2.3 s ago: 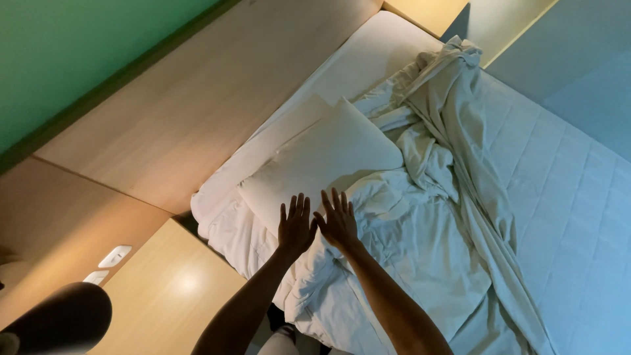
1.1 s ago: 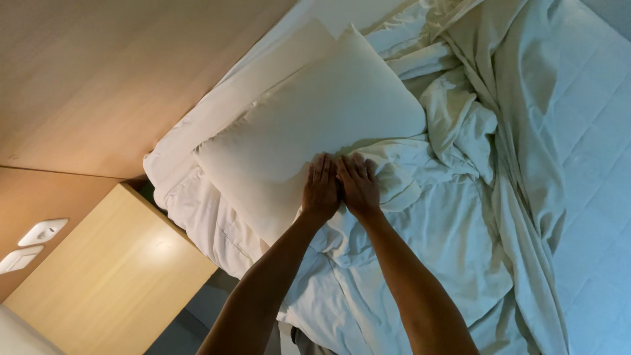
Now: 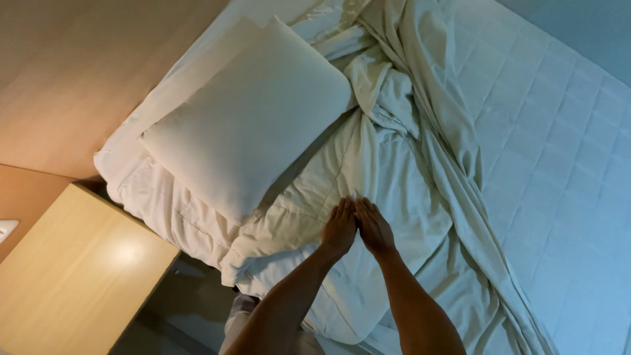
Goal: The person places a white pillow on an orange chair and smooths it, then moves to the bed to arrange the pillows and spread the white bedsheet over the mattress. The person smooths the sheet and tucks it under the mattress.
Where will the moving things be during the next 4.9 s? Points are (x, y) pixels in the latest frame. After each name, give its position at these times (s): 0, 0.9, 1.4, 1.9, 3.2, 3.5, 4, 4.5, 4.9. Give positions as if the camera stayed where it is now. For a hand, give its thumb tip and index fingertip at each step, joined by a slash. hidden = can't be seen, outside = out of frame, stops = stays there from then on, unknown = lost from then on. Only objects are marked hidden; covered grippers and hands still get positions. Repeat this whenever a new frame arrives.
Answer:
white pillow: (246, 118) (246, 118) (246, 118) (246, 118) (248, 105) (246, 107) (249, 143) (264, 155) (286, 182)
crumpled white bedsheet: (394, 197) (375, 95) stops
left hand: (357, 217)/(353, 201) (290, 174)/(274, 149) (271, 141)/(251, 115) (259, 115)/(244, 94) (254, 111)/(257, 105) (255, 114)/(258, 110) (256, 119)/(256, 114) (269, 135)/(271, 131) (297, 159)/(299, 155)
right hand: (357, 213)/(357, 201) (286, 169)/(286, 145) (263, 135)/(264, 112) (256, 108)/(252, 87) (259, 103)/(255, 96) (264, 107)/(257, 103) (270, 120)/(264, 116) (281, 138)/(276, 133) (312, 165)/(305, 161)

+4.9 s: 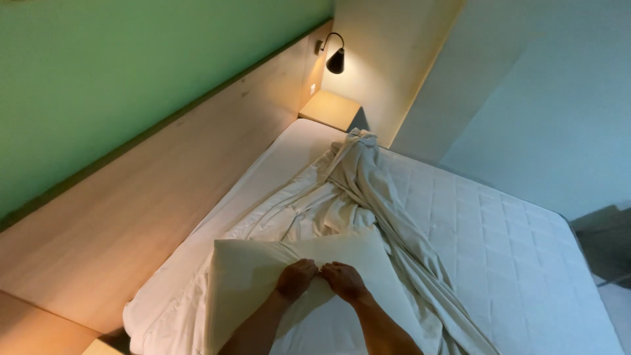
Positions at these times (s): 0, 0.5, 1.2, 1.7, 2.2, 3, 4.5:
white pillow: (308, 294) (343, 315) (382, 354) outside outside outside outside
left hand: (314, 275)/(314, 272) (348, 297)/(348, 296) (388, 333)/(389, 334) outside outside outside outside
right hand: (326, 277)/(320, 275) (361, 305)/(353, 299) (402, 344)/(396, 340) outside outside outside outside

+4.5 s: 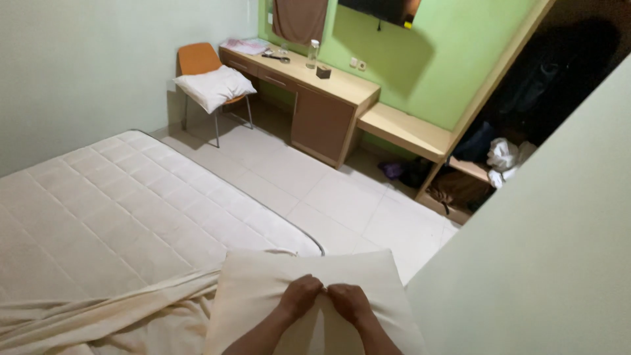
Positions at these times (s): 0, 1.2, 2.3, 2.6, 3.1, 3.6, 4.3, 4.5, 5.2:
white pillow: (314, 306) (347, 220) (364, 175) (356, 161) (346, 151) (341, 129) (326, 117) (318, 111) (300, 101)
left hand: (317, 291)/(319, 292) (358, 222)/(357, 223) (371, 172)/(367, 173) (361, 160)/(360, 161) (353, 149)/(349, 150) (350, 125)/(347, 128) (333, 111)/(330, 114) (326, 107)/(323, 110) (303, 96)/(301, 98)
right hand: (328, 293)/(332, 296) (364, 223)/(363, 224) (375, 172)/(375, 174) (367, 160)/(366, 162) (356, 149)/(355, 150) (349, 131)/(348, 132) (331, 118)/(332, 120) (324, 115)/(325, 116) (304, 100)/(306, 103)

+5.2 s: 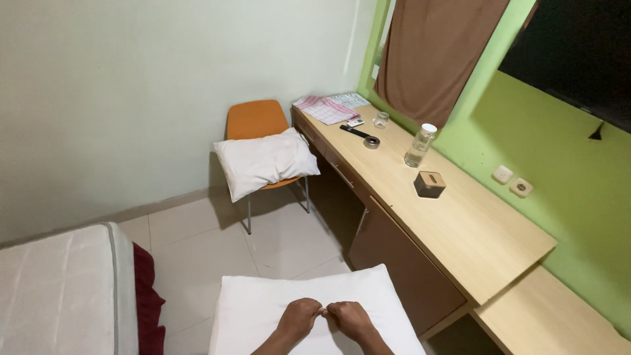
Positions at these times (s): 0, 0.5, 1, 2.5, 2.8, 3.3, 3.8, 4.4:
white pillow: (314, 316) (312, 261) (293, 219) (272, 145) (264, 132) (257, 121) (258, 122) (258, 136)
left hand: (323, 311)/(317, 312) (316, 251)/(314, 253) (296, 202)/(295, 204) (269, 131)/(268, 133) (265, 122)/(264, 124) (256, 109)/(256, 110) (256, 110)/(256, 111) (258, 127)/(259, 125)
right hand: (326, 313)/(332, 316) (317, 255)/(323, 260) (300, 206)/(305, 210) (271, 130)/(275, 133) (266, 119)/(269, 122) (260, 109)/(261, 110) (259, 108)/(261, 108) (266, 132)/(263, 130)

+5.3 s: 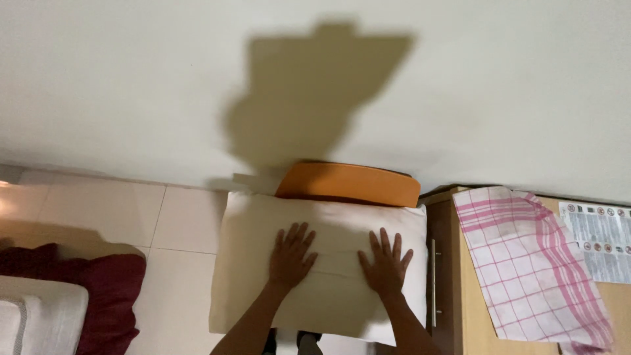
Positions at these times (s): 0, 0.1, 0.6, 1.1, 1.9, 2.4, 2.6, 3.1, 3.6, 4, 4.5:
left hand: (315, 254)/(311, 230) (305, 251)/(301, 228) (331, 252)/(327, 232) (262, 251)/(248, 231) outside/(202, 346) outside outside outside outside outside outside
right hand: (359, 256)/(372, 235) (374, 257)/(388, 237) (336, 250)/(343, 229) (392, 260)/(410, 242) (252, 308)/(252, 282) outside/(154, 341) outside/(127, 347) outside/(9, 347) outside outside outside

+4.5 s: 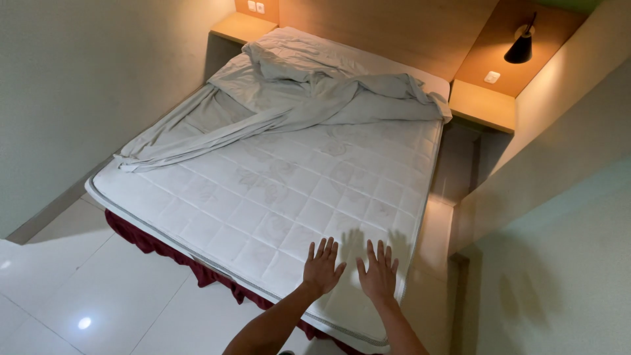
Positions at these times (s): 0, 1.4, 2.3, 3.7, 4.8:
left hand: (343, 263)/(333, 242) (177, 232)/(172, 217) (122, 178)/(119, 166) (108, 147)/(121, 130) (124, 174)/(143, 160)
right hand: (357, 258)/(369, 240) (221, 215)/(232, 197) (155, 168)/(166, 153) (119, 127)/(137, 118) (129, 160)/(144, 154)

